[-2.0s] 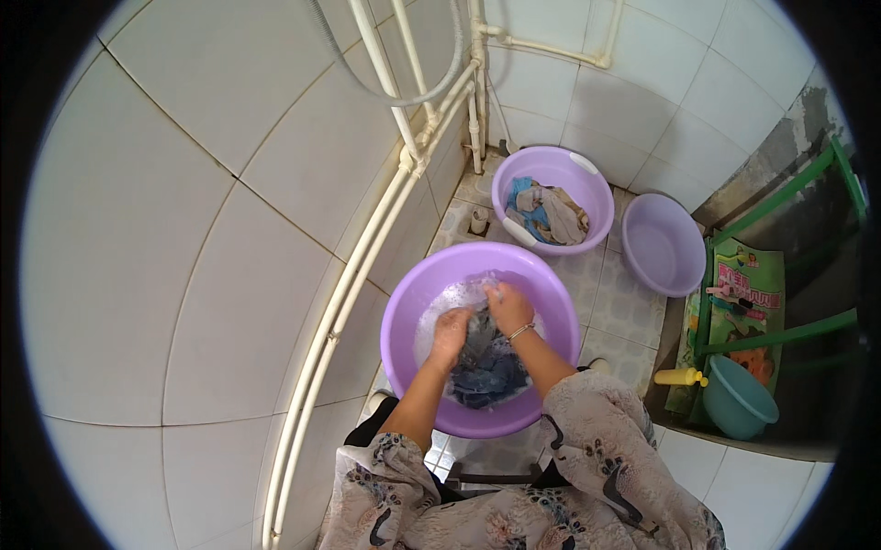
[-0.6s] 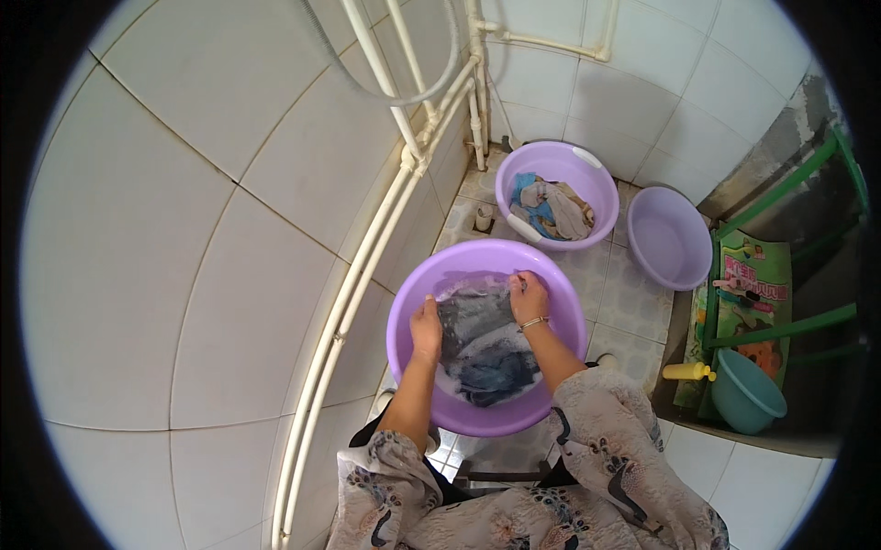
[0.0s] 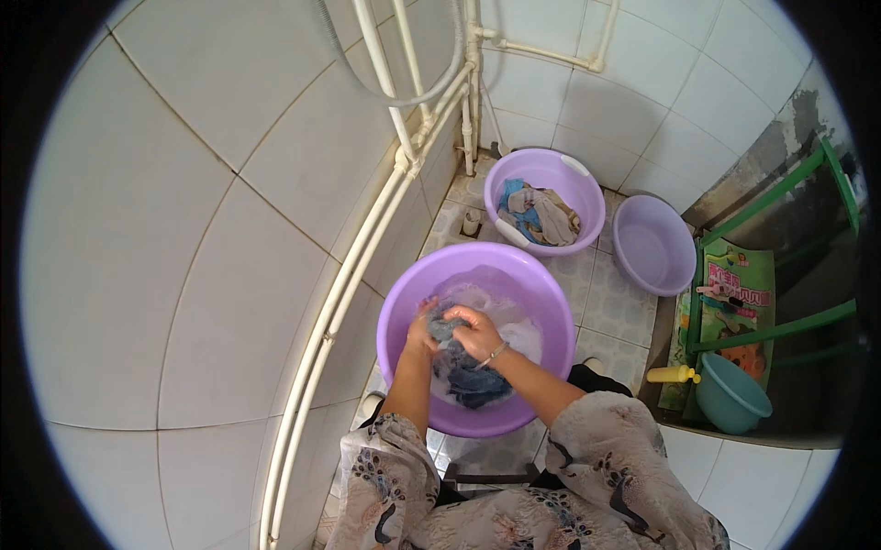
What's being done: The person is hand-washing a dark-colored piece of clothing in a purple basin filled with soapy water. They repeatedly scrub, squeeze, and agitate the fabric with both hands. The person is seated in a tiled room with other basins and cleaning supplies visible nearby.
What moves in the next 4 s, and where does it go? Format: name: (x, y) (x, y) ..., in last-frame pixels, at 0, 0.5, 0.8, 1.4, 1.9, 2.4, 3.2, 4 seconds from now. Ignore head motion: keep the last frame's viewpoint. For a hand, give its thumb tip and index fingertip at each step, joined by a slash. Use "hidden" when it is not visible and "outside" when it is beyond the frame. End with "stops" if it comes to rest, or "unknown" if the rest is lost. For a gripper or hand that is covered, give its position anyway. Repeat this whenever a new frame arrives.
gray garment: (445, 324) (451, 321) (460, 317) (442, 324) (442, 323) (459, 306) (472, 317) (465, 323)
left hand: (437, 307)/(436, 297) (441, 301)/(453, 302) (427, 302)/(429, 302) (435, 302)/(445, 298) (436, 299)/(458, 297) (444, 311)/(431, 303) (443, 298)/(460, 298) (440, 316)/(433, 310)
right hand: (457, 331)/(450, 319) (455, 319)/(462, 309) (492, 296)/(500, 285) (461, 329)/(454, 323) (460, 320)/(466, 323) (487, 327)/(481, 312) (475, 312)/(479, 302) (491, 327)/(488, 314)

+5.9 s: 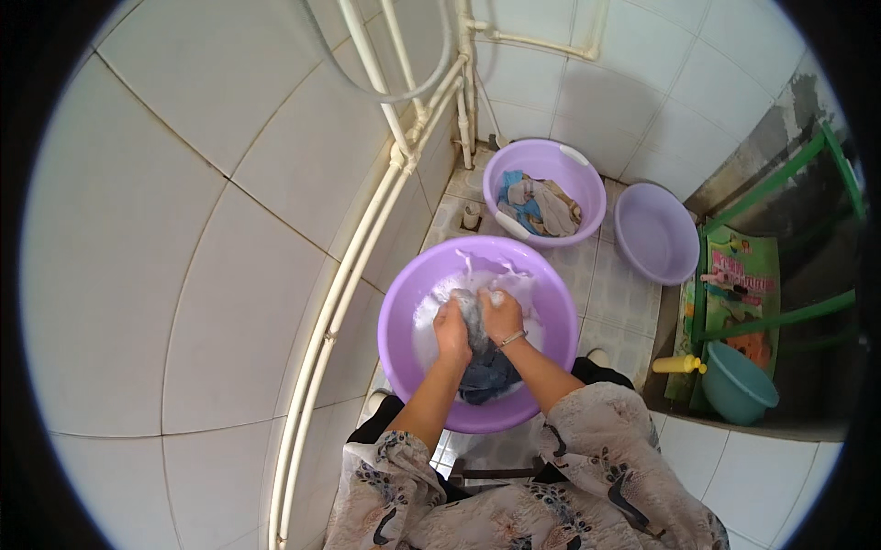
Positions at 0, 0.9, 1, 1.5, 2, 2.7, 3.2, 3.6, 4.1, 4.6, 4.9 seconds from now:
gray garment: (472, 315) (475, 317) (478, 317) (476, 300) (459, 318) (467, 316) (474, 326) (483, 327) (483, 325) (488, 320) (488, 334)
left hand: (454, 299)/(465, 298) (444, 323)/(446, 308) (443, 333)/(444, 321) (433, 315)/(429, 305) (433, 313)/(422, 302) (461, 329)/(467, 314) (460, 336)/(461, 311) (474, 346)/(478, 317) (484, 352)/(486, 315) (474, 332)/(479, 311) (476, 347)/(483, 319)
right hand: (482, 293)/(487, 296) (507, 320)/(499, 303) (513, 314)/(508, 301) (514, 290)/(518, 280) (500, 288)/(497, 284) (487, 335)/(469, 292) (495, 328)/(487, 312) (494, 343)/(483, 305) (512, 329)/(485, 299) (494, 343)/(501, 326) (482, 356)/(488, 321)

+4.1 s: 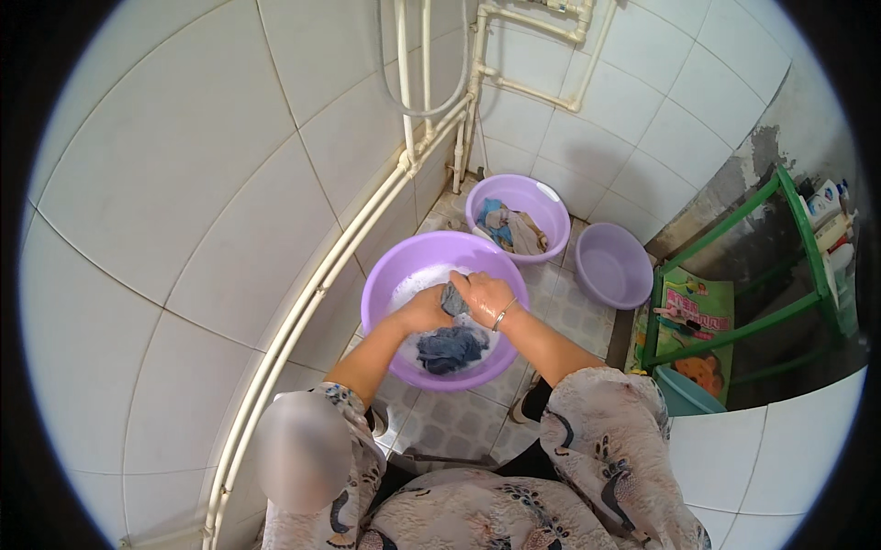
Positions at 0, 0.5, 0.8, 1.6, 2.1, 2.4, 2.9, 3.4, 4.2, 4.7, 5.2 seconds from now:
gray garment: (452, 298) (456, 297) (454, 309) (454, 300) (450, 305) (437, 319) (445, 319) (452, 312) (474, 317) (476, 324) (460, 309)
left hand: (450, 320)/(455, 290) (443, 305)/(449, 288) (443, 320)/(452, 295) (457, 318)/(444, 301) (448, 321)/(444, 298) (449, 330)/(451, 318) (446, 332)/(443, 306) (447, 323)/(448, 305) (480, 340)/(474, 340) (482, 336)/(473, 325) (462, 324)/(456, 289)
right hand: (475, 307)/(456, 276) (459, 316)/(466, 307) (447, 326)/(455, 302) (472, 295)/(468, 285) (462, 309)/(456, 291) (460, 309)/(432, 295) (461, 315)/(459, 309) (458, 326)/(462, 317) (493, 309)/(469, 290) (477, 331)/(468, 305) (469, 315)/(465, 296)

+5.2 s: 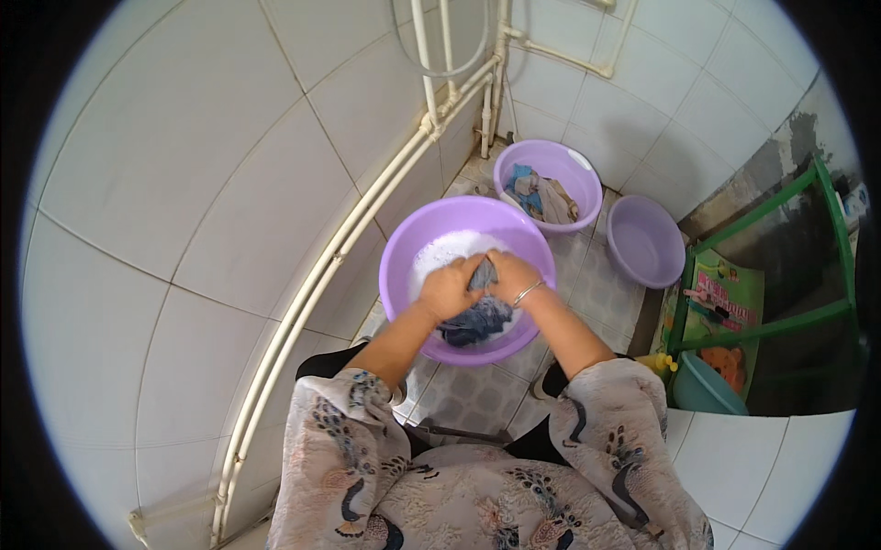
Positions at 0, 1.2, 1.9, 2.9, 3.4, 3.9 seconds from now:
gray garment: (482, 276) (485, 255) (485, 241) (611, 265) (595, 277) (576, 308)
small plain lavender basin: (646, 242) (646, 242) (646, 242) (646, 242) (643, 245) (609, 277)
left hand: (483, 293)/(479, 256) (466, 259)/(468, 255) (463, 232)/(473, 230) (608, 252)/(605, 247) (588, 262)/(585, 255) (580, 274)/(577, 272)
right hand: (491, 283)/(487, 263) (503, 245)/(489, 245) (510, 233)/(506, 230) (617, 268)/(615, 265) (602, 285)/(620, 274) (578, 325)/(584, 317)

